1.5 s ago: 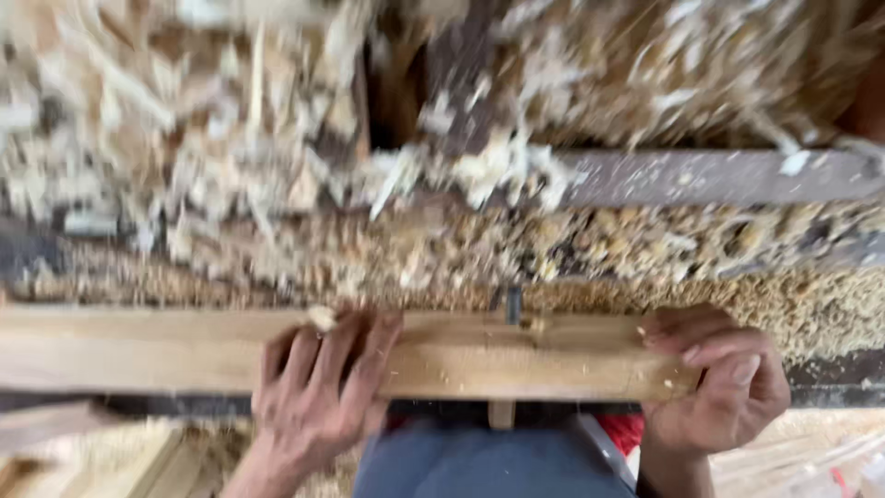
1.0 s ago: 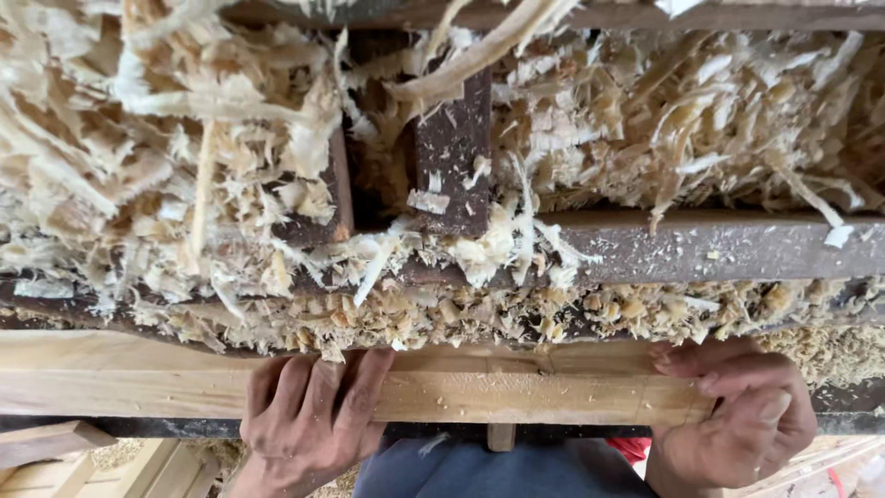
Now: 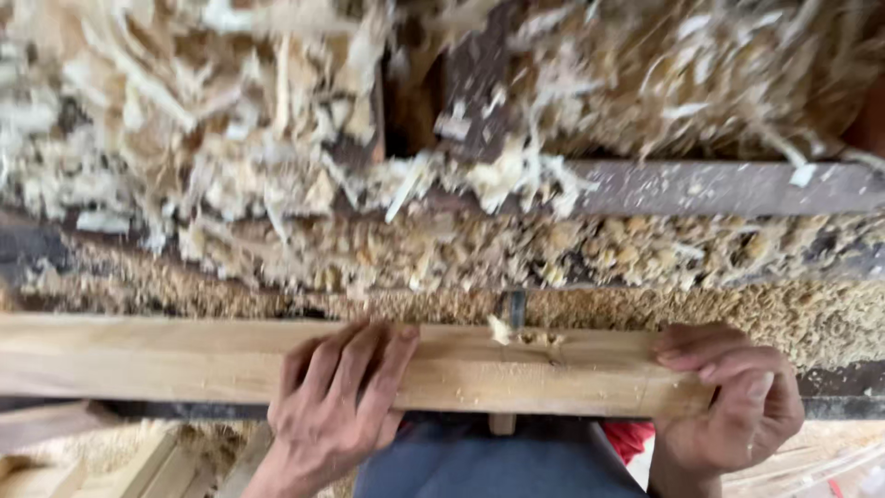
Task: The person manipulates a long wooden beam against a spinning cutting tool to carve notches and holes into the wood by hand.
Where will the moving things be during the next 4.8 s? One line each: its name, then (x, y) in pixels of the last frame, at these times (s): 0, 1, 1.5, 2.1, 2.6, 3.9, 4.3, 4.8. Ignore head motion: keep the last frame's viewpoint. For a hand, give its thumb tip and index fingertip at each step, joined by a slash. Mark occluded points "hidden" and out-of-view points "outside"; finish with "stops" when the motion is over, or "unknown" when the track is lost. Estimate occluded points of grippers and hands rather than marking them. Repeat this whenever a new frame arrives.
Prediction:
long pale wooden beam: (311, 362) (320, 342) (317, 341) (315, 345) (322, 345) (305, 342) (305, 315) (303, 332)
left hand: (382, 364)/(402, 317) (370, 342)/(401, 299) (377, 335)/(389, 294) (383, 348)/(409, 301) (390, 342)/(409, 302) (378, 342)/(405, 290) (371, 340)/(390, 284) (367, 334)/(388, 287)
right hand: (770, 373)/(706, 377) (795, 348)/(722, 351) (792, 317)/(741, 322) (781, 352)/(720, 366) (794, 339)/(726, 361) (749, 346)/(718, 357) (754, 319)/(740, 330) (723, 332)/(693, 342)

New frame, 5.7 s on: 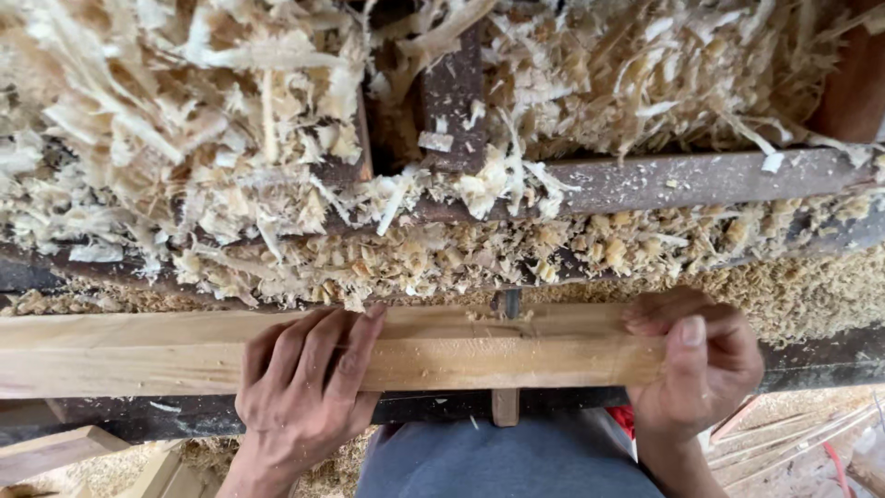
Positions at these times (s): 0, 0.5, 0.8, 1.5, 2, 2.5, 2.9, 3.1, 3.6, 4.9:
long pale wooden beam: (297, 351) (296, 344) (293, 346) (314, 343) (285, 343) (316, 333) (286, 366) (282, 360) (264, 431) (279, 457)
left hand: (352, 353)/(370, 296) (355, 343)/(365, 300) (342, 353)/(365, 306) (383, 344)/(399, 295) (356, 356)/(362, 306) (385, 338)/(392, 298) (346, 358)/(360, 293) (359, 352)/(362, 300) (439, 447)/(380, 420) (397, 419)/(403, 403)
right hand: (698, 315)/(679, 333) (698, 310)/(679, 322) (680, 332)/(660, 351) (754, 300)/(721, 324) (700, 314)/(678, 331) (747, 293)/(748, 268) (673, 313)/(655, 318) (672, 313)/(658, 324) (599, 460)/(610, 395) (634, 428)/(624, 372)

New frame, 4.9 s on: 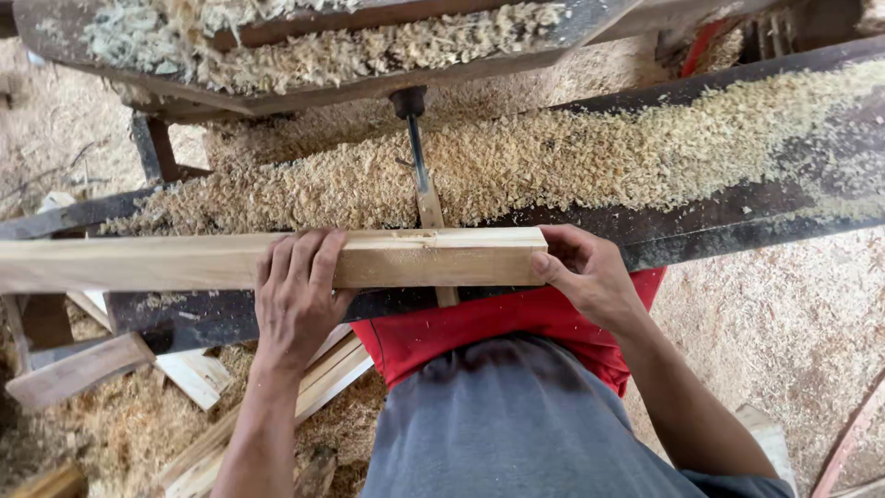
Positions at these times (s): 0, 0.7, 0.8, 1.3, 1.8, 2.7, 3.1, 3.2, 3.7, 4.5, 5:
long pale wooden beam: (249, 261) (253, 271) (251, 279) (276, 263) (250, 264) (231, 257) (239, 258) (240, 257) (243, 256) (228, 264) (237, 236)
left hand: (351, 285)/(338, 231) (338, 284)/(328, 257) (335, 284)/(324, 258) (346, 276)/(340, 249) (349, 277)/(337, 241) (349, 275)/(333, 230) (351, 274)/(335, 232) (351, 274)/(334, 232) (350, 275)/(335, 231) (345, 286)/(329, 218) (386, 276)/(353, 220)
right hand: (535, 260)/(532, 235) (542, 282)/(542, 237) (536, 278)/(537, 235) (535, 278)/(540, 234) (535, 270)/(538, 229) (534, 259)/(535, 226) (533, 260)/(535, 226) (533, 261)/(535, 226) (534, 262)/(534, 226) (521, 243)/(511, 224) (482, 260)/(485, 210)

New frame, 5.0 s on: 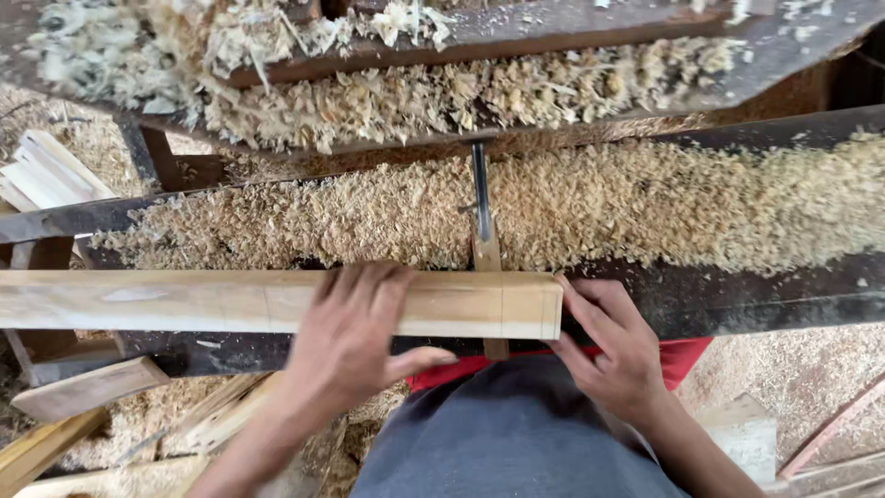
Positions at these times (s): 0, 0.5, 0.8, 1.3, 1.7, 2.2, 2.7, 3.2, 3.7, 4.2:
long pale wooden beam: (263, 302) (273, 256) (276, 257) (288, 266) (284, 268) (270, 251) (260, 261) (281, 262) (283, 274) (273, 272)
left hand: (438, 352)/(397, 271) (392, 279)/(368, 243) (398, 282)/(365, 235) (394, 280)/(366, 236) (395, 275)/(362, 249) (401, 271)/(358, 227) (402, 301)/(371, 245) (398, 267)/(373, 228) (407, 274)/(366, 259) (412, 271)/(378, 223)
right hand: (548, 332)/(561, 280) (496, 315)/(526, 261) (497, 309)/(524, 255) (499, 313)/(525, 254) (498, 301)/(523, 247) (495, 283)/(527, 233) (505, 315)/(534, 270) (509, 306)/(535, 249) (511, 296)/(541, 246) (516, 305)/(543, 257)

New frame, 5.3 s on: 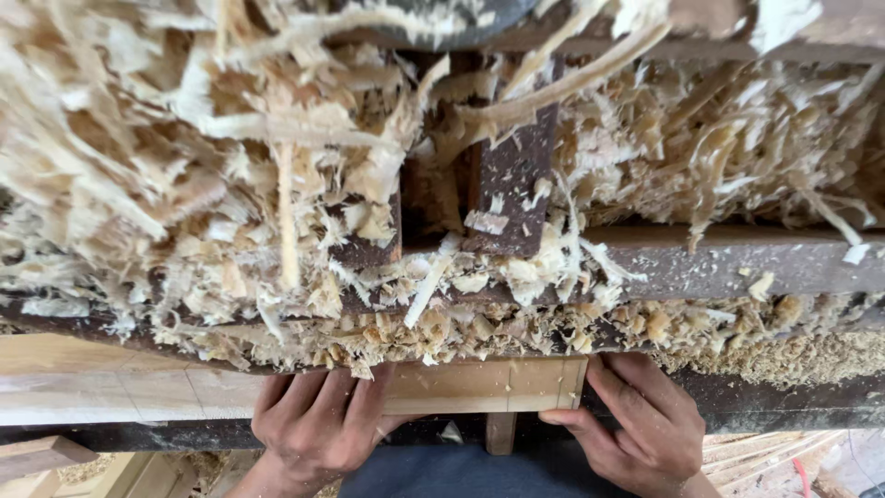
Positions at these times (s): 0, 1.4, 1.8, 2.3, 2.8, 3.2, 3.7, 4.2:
long pale wooden beam: (256, 391) (256, 394) (248, 384) (243, 413) (240, 385) (242, 389) (244, 379) (255, 368)
left hand: (426, 397)/(379, 346) (417, 372)/(390, 339) (437, 396)/(391, 336) (413, 389)/(381, 344) (382, 361)/(371, 339) (389, 386)/(367, 342) (376, 370)/(356, 346) (432, 399)/(387, 329)
right hand: (545, 413)/(590, 361) (554, 413)/(589, 364) (555, 409)/(594, 349) (540, 417)/(575, 361) (530, 419)/(565, 362) (521, 423)/(560, 365) (519, 424)/(558, 367) (543, 409)/(581, 353)

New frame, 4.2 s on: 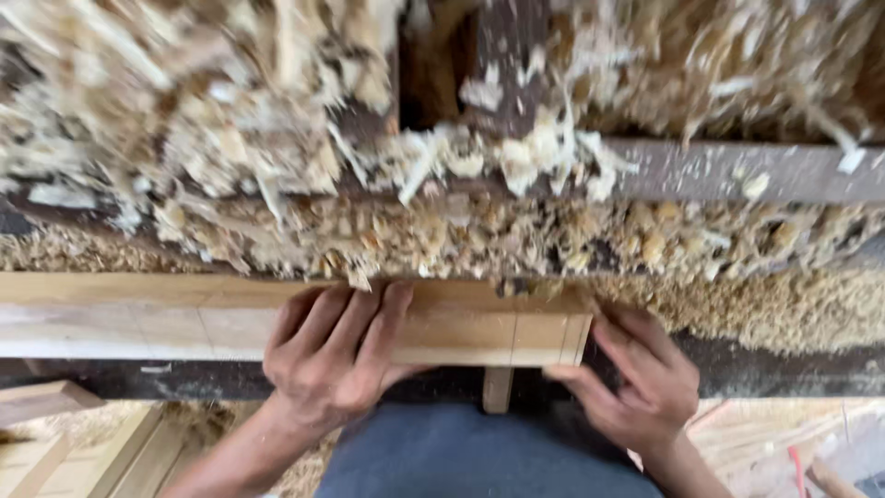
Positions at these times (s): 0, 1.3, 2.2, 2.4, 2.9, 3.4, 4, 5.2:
long pale wooden beam: (263, 320) (264, 340) (249, 370) (308, 385) (422, 371) (431, 354) (432, 352) (424, 357)
left hand: (434, 352)/(391, 286) (442, 358)/(401, 297) (462, 394)/(446, 353) (394, 433)/(369, 367) (348, 344)/(345, 323) (370, 343)/(348, 309) (386, 350)/(342, 319) (367, 344)/(357, 310)
right hand: (543, 371)/(581, 316) (555, 380)/(588, 320) (603, 409)/(628, 358) (648, 439)/(667, 372) (592, 395)/(650, 344) (599, 378)/(655, 332) (616, 364)/(657, 323) (623, 375)/(660, 330)

